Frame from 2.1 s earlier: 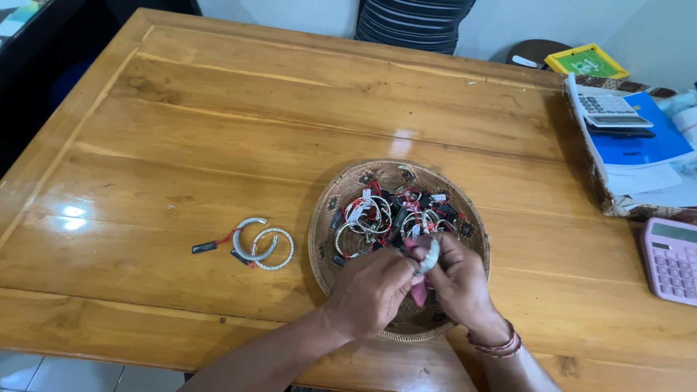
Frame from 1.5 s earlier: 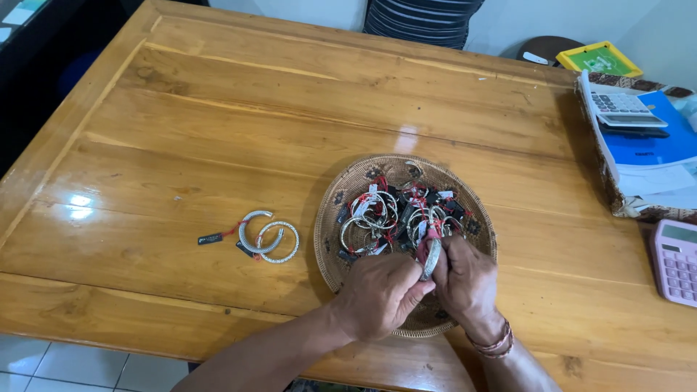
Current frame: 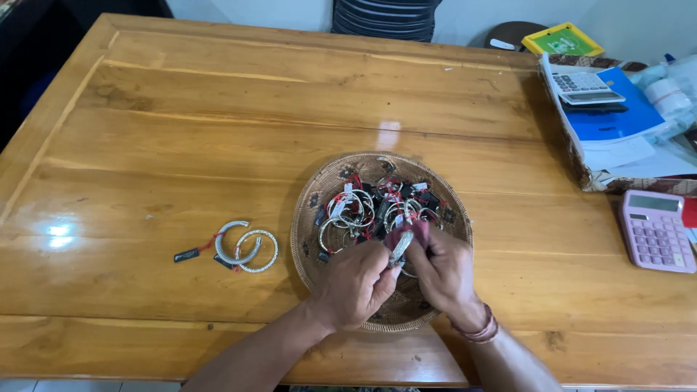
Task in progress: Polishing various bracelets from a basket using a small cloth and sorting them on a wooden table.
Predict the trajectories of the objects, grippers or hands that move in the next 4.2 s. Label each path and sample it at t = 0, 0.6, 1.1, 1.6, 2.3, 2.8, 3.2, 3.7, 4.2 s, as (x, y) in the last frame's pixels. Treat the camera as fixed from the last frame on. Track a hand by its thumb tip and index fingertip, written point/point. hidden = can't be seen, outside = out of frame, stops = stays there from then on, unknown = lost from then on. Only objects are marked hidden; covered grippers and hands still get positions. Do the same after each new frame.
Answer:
pink polishing cloth: (412, 234) (422, 252) (426, 235) (412, 255) (399, 260) (391, 250) (396, 246) (402, 255) (411, 242)
textured silver cuff bracelet: (401, 246) (397, 232) (383, 218) (388, 257) hidden hidden (388, 258) (392, 254) (397, 246)
left hand: (395, 269)/(382, 274) (371, 232)/(388, 226) (379, 237)/(385, 246) (380, 248)/(390, 269) (389, 264)/(388, 285) (382, 260)/(386, 277) (389, 264)/(388, 283) (396, 273)/(391, 285) (398, 267)/(399, 280)
right hand: (410, 233)/(397, 243) (403, 254)/(396, 261) (433, 230)/(413, 241) (421, 248)/(414, 241) (408, 248)/(394, 239) (398, 248)/(395, 240) (400, 245)/(397, 241) (400, 251)/(399, 239) (407, 237)/(404, 244)

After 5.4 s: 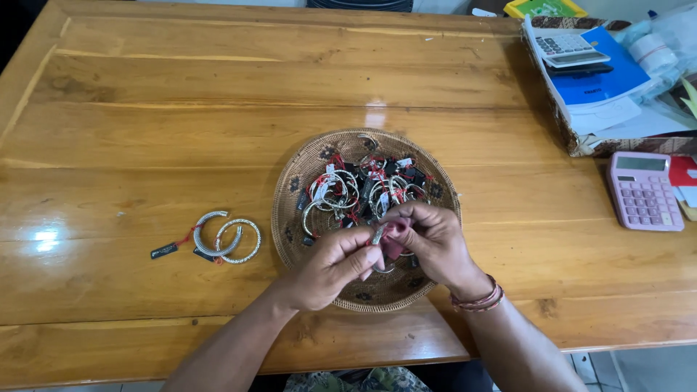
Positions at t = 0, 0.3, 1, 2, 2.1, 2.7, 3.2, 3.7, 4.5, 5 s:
pink polishing cloth: (394, 238) (401, 235) (418, 239) (421, 223) (418, 216) (381, 258) (396, 274) (401, 253) (406, 244) (413, 254)
textured silver cuff bracelet: (379, 235) (382, 237) (372, 214) (390, 237) (386, 233) (381, 244) (392, 244) (392, 266) (389, 255) (396, 266)
left hand: (377, 249)/(382, 268) (382, 252)/(381, 273) (367, 236)/(363, 255) (388, 259)/(381, 270) (383, 254)/(369, 269) (387, 271)/(382, 275) (394, 285)/(395, 290) (400, 290)/(411, 286) (397, 279)/(401, 281) (404, 289)/(406, 285)
right hand: (388, 229)/(382, 224) (400, 217)/(386, 221) (406, 247)/(403, 230) (410, 209)/(408, 206) (437, 192)/(435, 194) (382, 271)/(389, 238) (393, 270)/(386, 232) (406, 237)/(396, 239) (410, 231)/(397, 222) (417, 234)/(400, 245)

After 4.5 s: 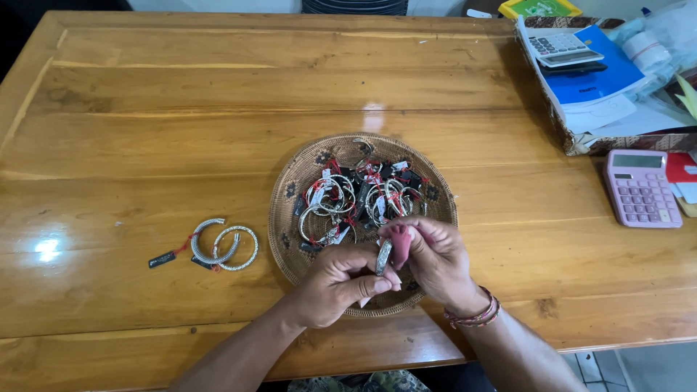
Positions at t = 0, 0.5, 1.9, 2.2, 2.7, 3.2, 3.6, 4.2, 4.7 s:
pink polishing cloth: (400, 246) (407, 256) (388, 251) (388, 245) (391, 251) (382, 255) (384, 236) (381, 222) (353, 265)
textured silver cuff bracelet: (383, 257) (389, 268) (376, 209) (372, 219) (371, 227) (369, 239) (373, 230) (378, 242) (380, 231)
left hand: (391, 281)/(395, 283) (397, 291)/(400, 287) (357, 239)/(362, 212) (361, 241)/(367, 243) (359, 243)/(363, 255) (371, 256)/(363, 268) (379, 253)/(370, 263) (388, 265)/(381, 275) (385, 256)/(376, 266)
right hand: (404, 233)/(391, 225) (409, 236)/(394, 247) (402, 220)/(387, 228) (368, 245)/(371, 230) (403, 227)/(391, 248) (380, 232)/(387, 244) (381, 234)/(388, 236) (395, 220)/(402, 253) (371, 261)/(379, 203)

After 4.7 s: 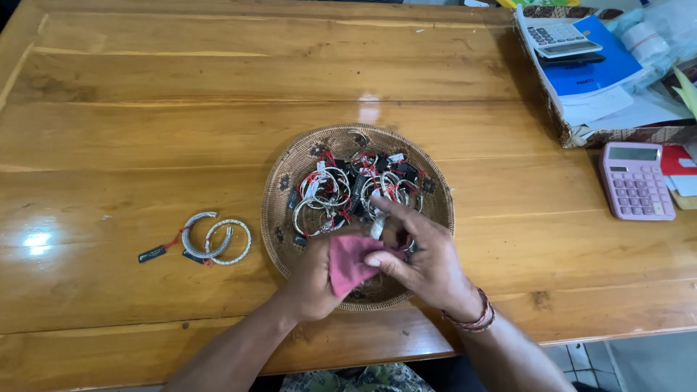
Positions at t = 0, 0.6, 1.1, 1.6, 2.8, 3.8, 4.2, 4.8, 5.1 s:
pink polishing cloth: (351, 261) (380, 257) (402, 220) (386, 247) (361, 264) (367, 267) (364, 261) (366, 255) (373, 249)
textured silver cuff bracelet: (378, 226) (387, 242) (394, 254) hidden (364, 238) (363, 235) hidden hidden hidden
left hand: (383, 252)/(374, 262) (388, 280)/(392, 271) (391, 277)/(386, 276) (376, 256)/(375, 258) (357, 252)/(366, 230) (361, 249)/(360, 227) (357, 245)/(362, 231) (352, 243)/(361, 236) (353, 245)/(358, 246)
right hand: (369, 257)/(377, 198) (394, 231)/(379, 231) (424, 204)/(419, 230) (399, 217)/(391, 214) (389, 245)/(385, 269) (383, 245)/(381, 264) (384, 245)/(380, 277) (379, 254)/(385, 278) (381, 254)/(385, 278)

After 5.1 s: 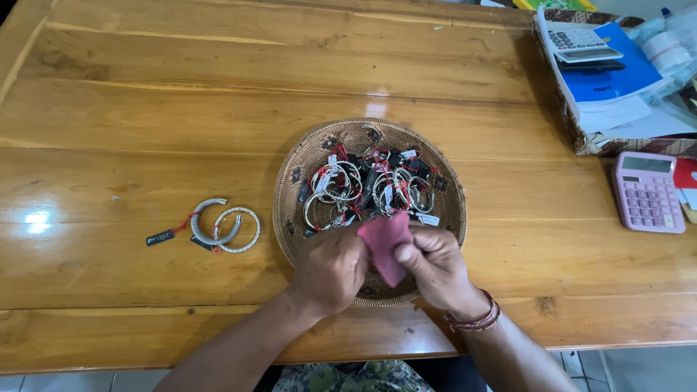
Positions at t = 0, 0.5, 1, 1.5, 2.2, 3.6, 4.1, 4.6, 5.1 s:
pink polishing cloth: (386, 244) (419, 214) (392, 237) (378, 242) (415, 219) (397, 247) (389, 250) (399, 262) (383, 249)
textured silver cuff bracelet: hidden (366, 232) (390, 256) (392, 255) (381, 230) (388, 244) (397, 257) stops
left hand: (365, 238)/(370, 240) (360, 230)/(379, 228) (378, 248)/(390, 261) (382, 261)/(389, 267) (374, 241)/(390, 243) (393, 276)/(383, 267) (405, 292)/(389, 284) (406, 287)/(400, 276) (404, 289)/(391, 287)
right hand: (394, 249)/(396, 274) (428, 211)/(408, 210) (387, 235)/(387, 213) (383, 238)/(383, 231) (426, 201)/(418, 206) (386, 245)/(382, 236) (385, 249)/(388, 237) (390, 251)/(382, 241) (393, 245)/(398, 253)

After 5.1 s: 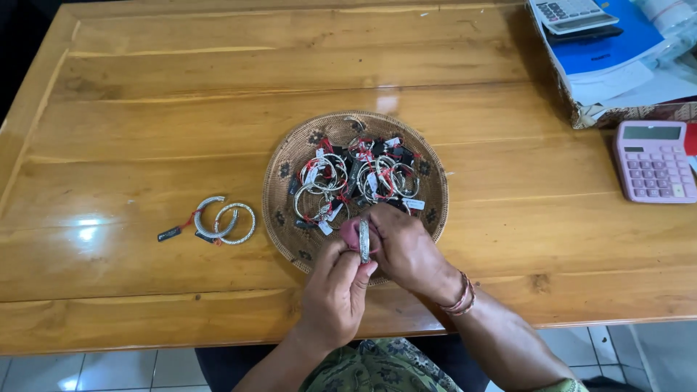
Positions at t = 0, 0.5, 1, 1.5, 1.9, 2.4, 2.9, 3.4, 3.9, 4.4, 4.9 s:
pink polishing cloth: (355, 232) (356, 202) (431, 156) (427, 185) (401, 193) (402, 186) (406, 196) (411, 192) (417, 187) (389, 203) (383, 186)
textured silver cuff bracelet: (364, 241) (357, 242) (216, 184) (213, 188) (218, 187) (215, 188) stops
silver cuff bracelet: hidden hidden hidden hidden hidden hidden (383, 174) (393, 172) (349, 143) (344, 138) (357, 152)
left hand: (368, 266)/(360, 266) (363, 267)/(355, 269) (200, 185)/(198, 196) (213, 191)/(196, 194) (210, 194)/(209, 191) (234, 184)/(230, 177) (358, 192)/(365, 183) (383, 165)/(378, 172) (346, 162)/(346, 160) (343, 167)/(349, 159) (354, 179)/(362, 177)
right hand: (362, 227)/(371, 235) (374, 206)/(389, 214) (440, 151)/(427, 157) (406, 182)/(418, 181) (393, 193)/(391, 188) (382, 189)/(402, 187) (399, 199)/(412, 196) (418, 192)/(431, 192) (414, 192)/(404, 175) (392, 188)/(378, 179) (397, 168)/(394, 172)

